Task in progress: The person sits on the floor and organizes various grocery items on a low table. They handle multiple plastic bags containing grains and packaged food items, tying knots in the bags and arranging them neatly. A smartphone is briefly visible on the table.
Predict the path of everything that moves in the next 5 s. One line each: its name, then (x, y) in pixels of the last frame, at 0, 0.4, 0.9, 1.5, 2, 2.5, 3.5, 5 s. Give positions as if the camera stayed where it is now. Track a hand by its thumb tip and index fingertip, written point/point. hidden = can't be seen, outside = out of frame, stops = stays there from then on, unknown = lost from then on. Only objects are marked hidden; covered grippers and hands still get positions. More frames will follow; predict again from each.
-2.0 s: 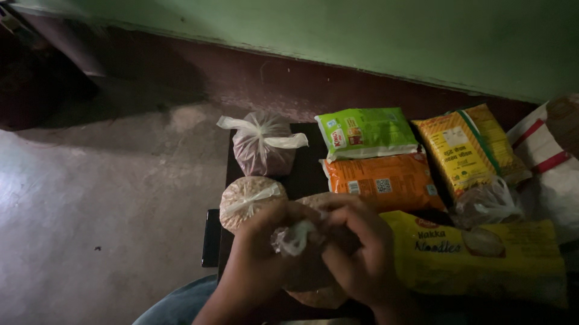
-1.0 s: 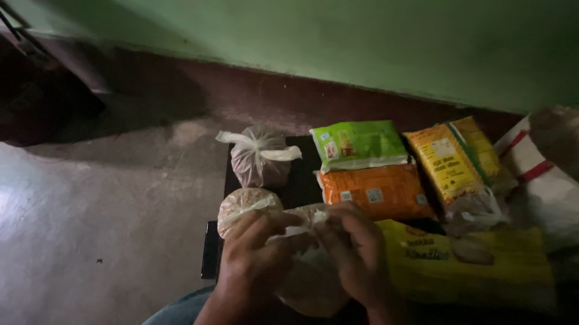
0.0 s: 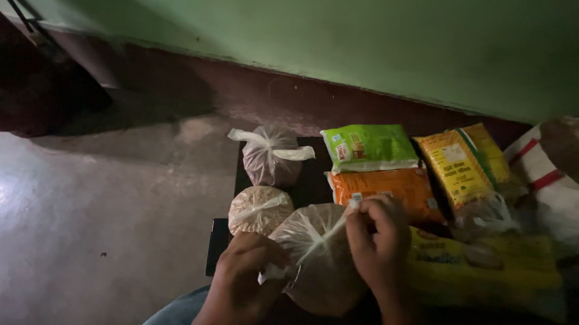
clear bag of brown grains: (317, 251) (322, 251) (302, 254) (312, 223) (321, 155) (311, 164) stops
clear bag of purple beans: (271, 158) (271, 158) (271, 158) (271, 158) (271, 158) (271, 158) (271, 158) (254, 151)
left hand: (282, 277)/(281, 269) (278, 276)/(279, 264) (280, 259)/(270, 252) (251, 249)/(245, 236) (227, 222)/(225, 217) (223, 218)/(219, 205) (246, 222)/(240, 209) (247, 167)/(231, 156)
right hand: (353, 209)/(359, 213) (369, 204)/(373, 205) (317, 272)/(312, 227) (342, 212)/(337, 203) (332, 133)/(338, 130) (325, 141)/(341, 129) (294, 259)/(296, 252) (291, 260)/(295, 256)

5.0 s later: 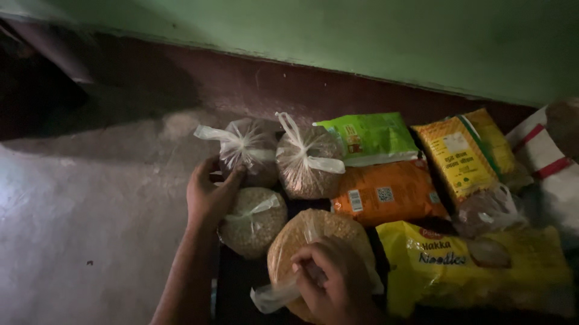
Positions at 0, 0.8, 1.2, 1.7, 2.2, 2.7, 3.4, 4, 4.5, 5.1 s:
small clear bag of dark red food: (489, 212) (489, 212) (489, 212) (489, 212) (492, 197) (363, 233) (321, 246) (322, 255) (323, 248) (325, 255)
left hand: (242, 168)/(224, 157) (167, 160)/(173, 163) (158, 180)/(190, 194) (122, 192)/(165, 203) (132, 196)/(175, 213) (267, 211)/(267, 207) (309, 246)/(309, 241) (302, 250)/(305, 238) (308, 250)/(308, 252) (318, 260)/(318, 242)
right hand: (297, 267)/(301, 263) (298, 270)/(302, 265) (314, 264)/(315, 252) (512, 219)/(527, 192) (531, 185)/(535, 174) (404, 201)/(395, 187) (351, 246)/(333, 218) (342, 251)/(333, 229) (343, 239)/(343, 232) (342, 252)/(337, 238)

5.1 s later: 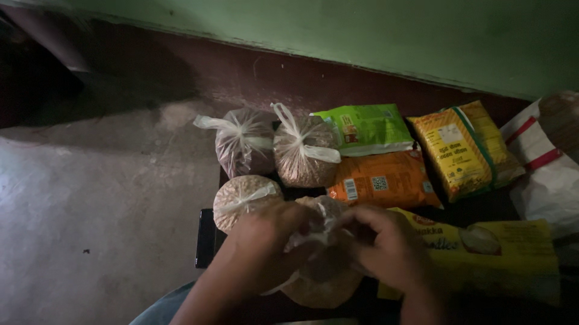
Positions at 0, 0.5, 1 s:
small clear bag of dark red food: (321, 244) (325, 240) (333, 239)
left hand: (314, 249)/(314, 231) (299, 220)/(303, 222) (318, 243)/(311, 238)
right hand: (338, 242)/(333, 228) (369, 220)/(360, 216) (359, 230)/(359, 240)

